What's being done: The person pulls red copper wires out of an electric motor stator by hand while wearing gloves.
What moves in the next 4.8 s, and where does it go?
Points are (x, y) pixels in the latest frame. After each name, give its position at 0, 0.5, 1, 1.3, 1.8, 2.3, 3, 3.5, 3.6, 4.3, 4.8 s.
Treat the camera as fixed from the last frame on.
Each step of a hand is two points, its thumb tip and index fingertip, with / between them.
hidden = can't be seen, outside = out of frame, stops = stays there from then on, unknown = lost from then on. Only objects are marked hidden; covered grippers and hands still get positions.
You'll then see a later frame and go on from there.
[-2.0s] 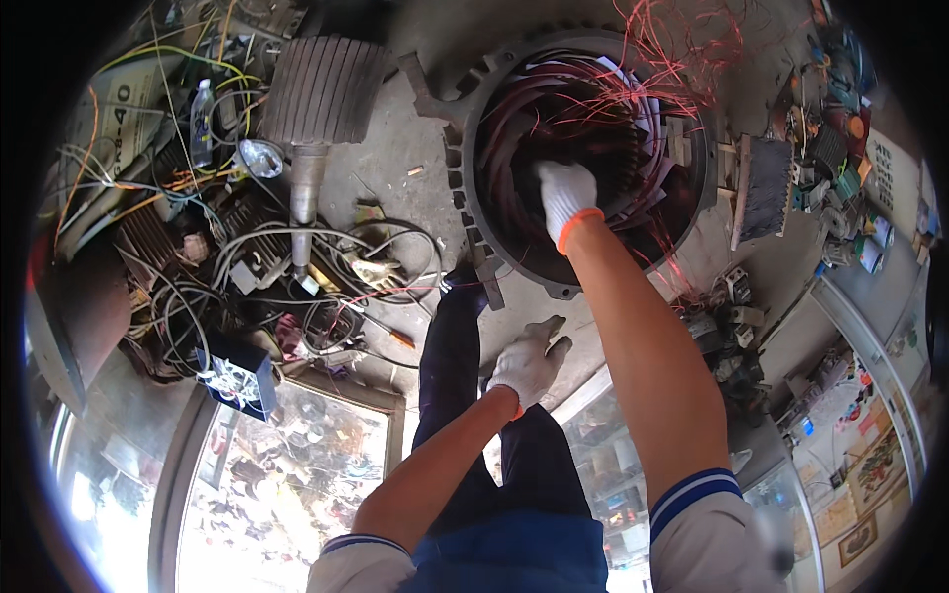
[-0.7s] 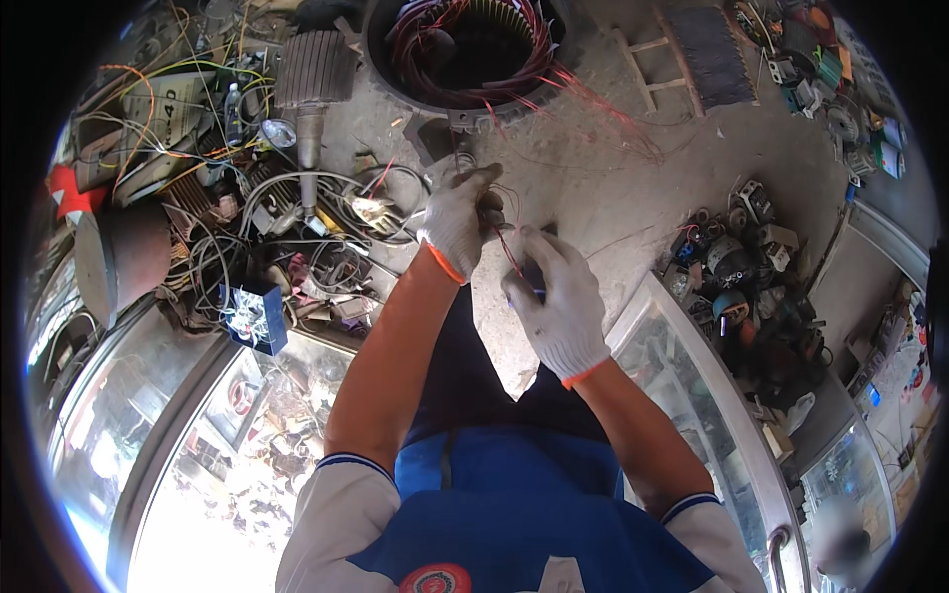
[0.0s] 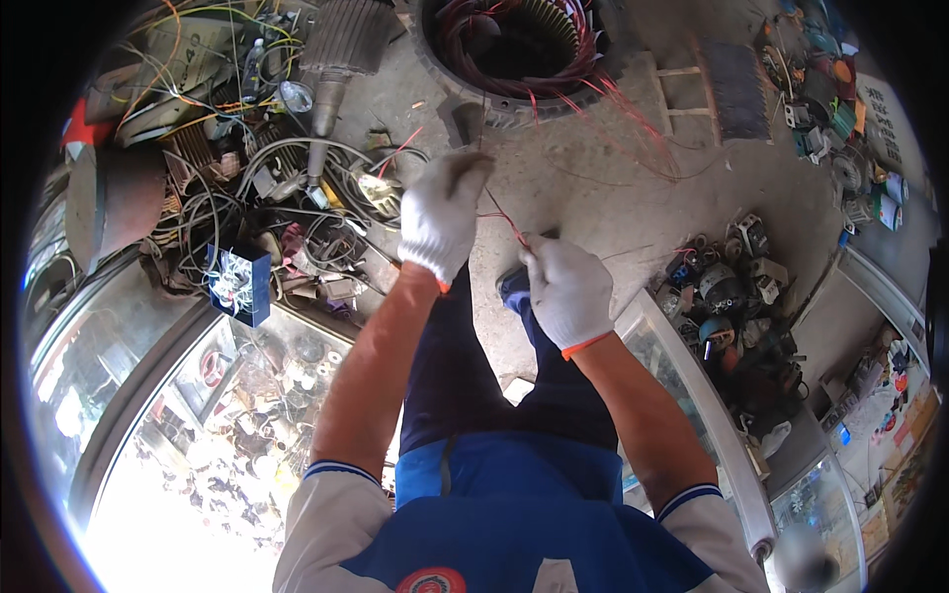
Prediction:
red copper wire strand: (507, 219) (520, 236) (497, 201) (487, 185) (484, 222) (452, 216) hidden hidden hidden hidden hidden
red copper wire strand: hidden hidden hidden hidden hidden hidden (497, 123) (494, 128) (503, 165) (513, 285) (517, 109)
left hand: (475, 171)/(475, 166) (543, 158)/(561, 173) (524, 205)/(474, 154) (533, 202)/(532, 169) (466, 200)/(487, 198) (453, 194)/(479, 204) (583, 216)/(584, 208) (495, 218)/(497, 210) (487, 197)/(498, 196) (504, 146)/(514, 151) (521, 212)/(519, 214)
right hand: (524, 256)/(528, 242) (518, 271)/(500, 270) (523, 296)/(531, 277) (505, 301)/(518, 273) (513, 295)/(509, 271) (446, 315)/(438, 296) (493, 100)/(502, 111) (512, 151)/(519, 151) (518, 202)/(525, 200) (533, 514)/(533, 514) (559, 158)/(569, 119)

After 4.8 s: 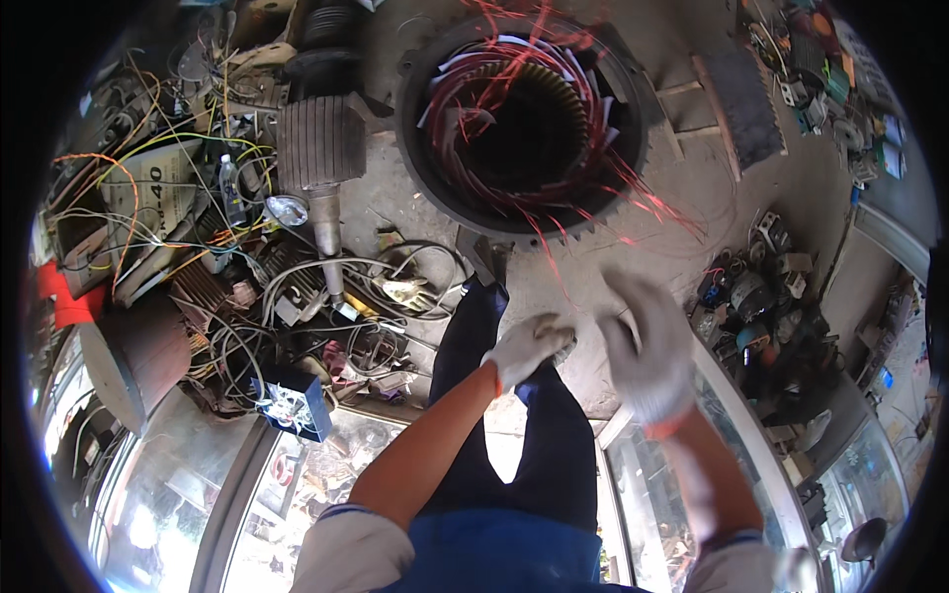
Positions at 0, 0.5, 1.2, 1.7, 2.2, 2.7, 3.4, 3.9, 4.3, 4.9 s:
left hand: (567, 333)/(562, 321) (511, 326)/(518, 316) (492, 292)/(502, 277) (481, 236)/(483, 220) (452, 142)/(456, 139) (448, 153)/(449, 152) (410, 307)/(403, 310) (404, 434)/(408, 403) (452, 489)/(462, 471) (646, 433)/(651, 383)
right hand: (606, 318)/(613, 276) (505, 172)/(486, 175) (529, 125)/(521, 145) (637, 101)/(604, 100) (621, 120)/(619, 110) (495, 328)/(492, 300) (498, 288)/(500, 267) (457, 255)/(455, 264) (486, 172)/(497, 161) (508, 196)/(513, 196)

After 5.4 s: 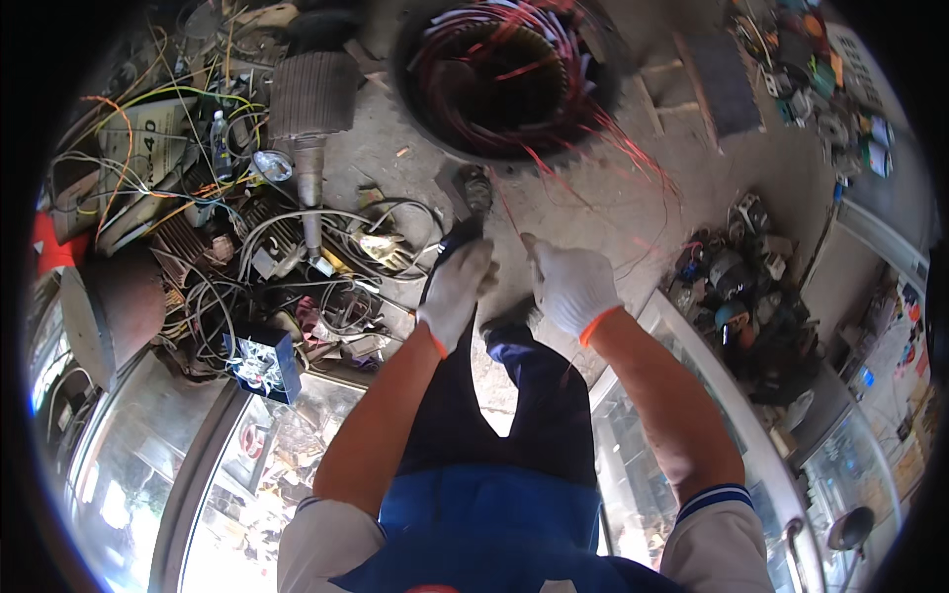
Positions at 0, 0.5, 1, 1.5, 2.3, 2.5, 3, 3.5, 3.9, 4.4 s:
loose bundle of red copper wires: (633, 151) (633, 151) (633, 151) (633, 151) (607, 225) (530, 222) (520, 283) (623, 213) stops
red copper wire strand: (516, 230) (526, 431) hidden hidden hidden hidden hidden hidden hidden hidden
left hand: (483, 251)/(490, 247) (494, 191)/(494, 197) (375, 258)/(361, 252) (504, 261)/(490, 244) (565, 212)/(570, 220) (536, 259)/(538, 271) (573, 376)/(568, 383) (656, 314)/(600, 331) (616, 107)/(580, 99) (642, 49)/(637, 54)
right hand: (531, 264)/(532, 248) (578, 502)/(572, 485) (620, 467)/(619, 451) (619, 148)/(633, 132) (662, 278)/(639, 243) (731, 192)/(719, 174) (705, 110)/(679, 82) (570, 24)/(563, 18) outside outside

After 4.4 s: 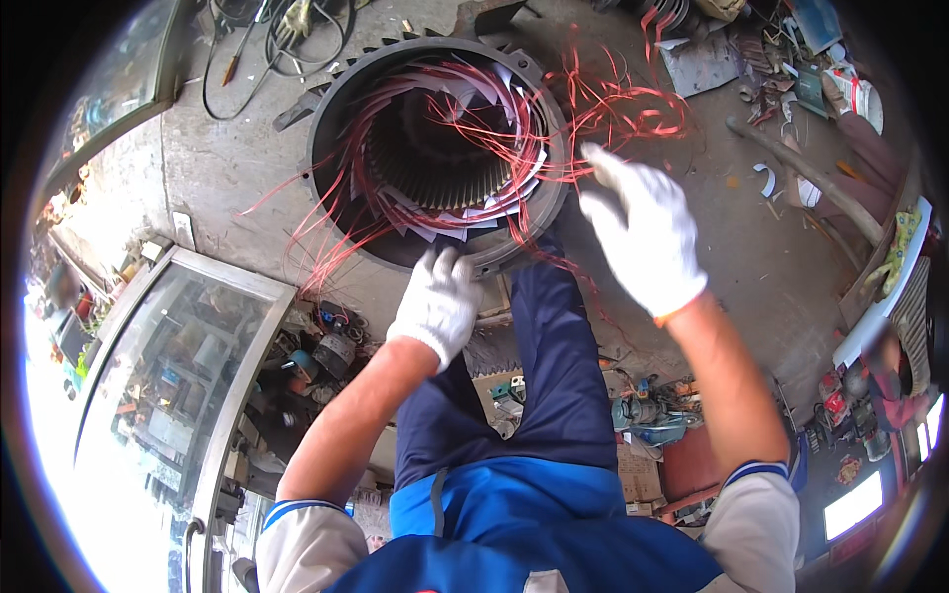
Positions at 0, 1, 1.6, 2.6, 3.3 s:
long twisted red copper wires: (571, 270) (454, 272) (418, 318) (418, 345) (454, 351)
left hand: (466, 303)/(465, 295) (470, 402)/(475, 375) (441, 322)/(437, 286) (330, 403)/(336, 387) (355, 443)/(353, 426)
right hand: (592, 200)/(591, 155) (483, 221)/(499, 209) (481, 218)/(477, 230) (489, 228)/(473, 233) (548, 248)/(522, 245)

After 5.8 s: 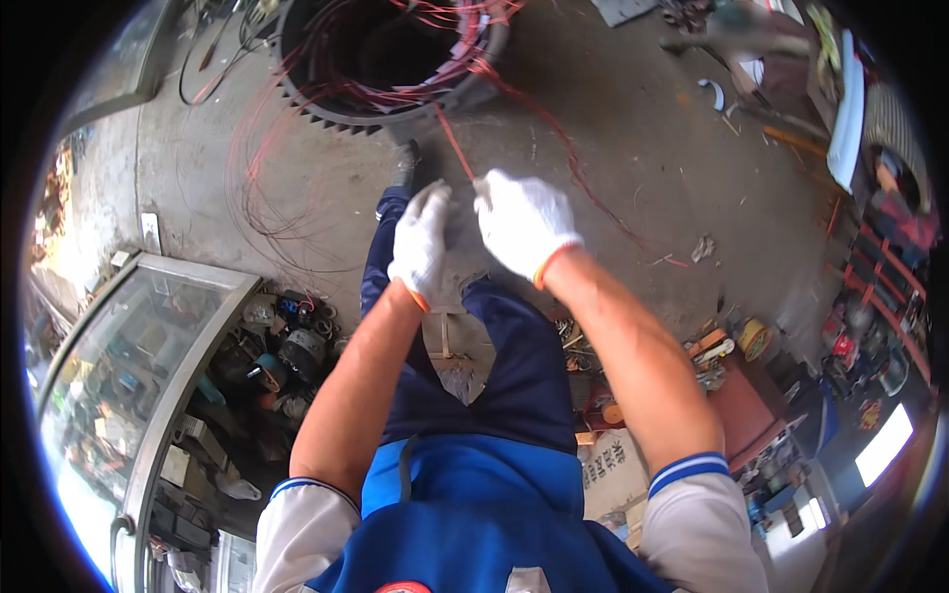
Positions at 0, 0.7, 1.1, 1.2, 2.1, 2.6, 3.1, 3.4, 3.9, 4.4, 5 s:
long twisted red copper wires: (575, 166) (575, 166) (575, 166) (575, 166) (575, 166) (516, 177) (586, 200) (592, 208) (594, 202) (632, 218) (588, 237)
red copper wire strand: (463, 160) (457, 182) (451, 136) (464, 135) hidden hidden hidden hidden hidden hidden hidden
red copper lead wire: hidden hidden hidden hidden hidden hidden hidden hidden (589, 124) (582, 90) (549, 116)
left hand: (446, 192)/(452, 189) (466, 165)/(474, 170) (475, 180)/(468, 183) (479, 177)/(470, 183) (455, 88)/(471, 80) (458, 99)/(469, 76) (544, 162)/(553, 149) (541, 124)/(538, 126) (470, 102)/(489, 104) (542, 114)/(573, 127) (578, 184)/(586, 198)
right hand: (484, 195)/(489, 188) (593, 400)/(600, 393) (584, 273)/(582, 248) (546, 186)/(542, 149) (523, 93)/(540, 86) (530, 136)/(525, 130) (656, 204)/(648, 210) (651, 217)/(632, 228) (661, 223)/(648, 230) (702, 207)/(662, 202) (698, 317)/(686, 292)

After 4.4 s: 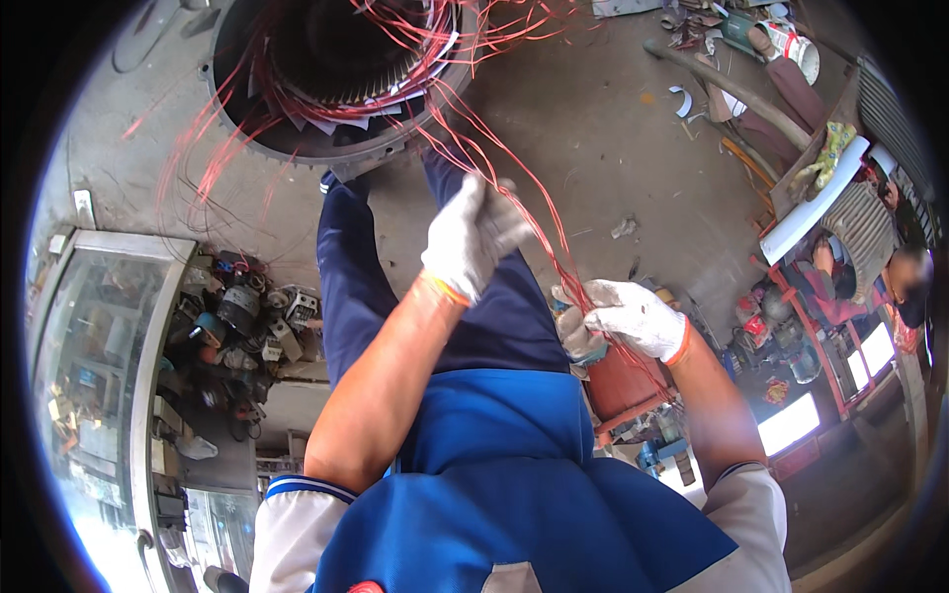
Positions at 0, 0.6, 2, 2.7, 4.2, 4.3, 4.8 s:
long twisted red copper wires: (549, 249) (507, 273) (432, 252) (495, 280) stops
red copper lead wire: (526, 170) (487, 201) (548, 101) (552, 165) (492, 57) (566, 133) (529, 188)
left hand: (482, 176)/(510, 186) (500, 255)/(506, 262) (441, 269)/(439, 265) (387, 156)/(374, 136) (469, 139)/(470, 132) (476, 111)/(483, 112) (477, 71)/(491, 78)
right hand: (592, 321)/(564, 299) (568, 385)/(570, 351) (588, 141)/(589, 122) (452, 73)/(451, 74) (455, 46)/(462, 48) (479, 56)/(481, 54) (568, 236)/(559, 218)

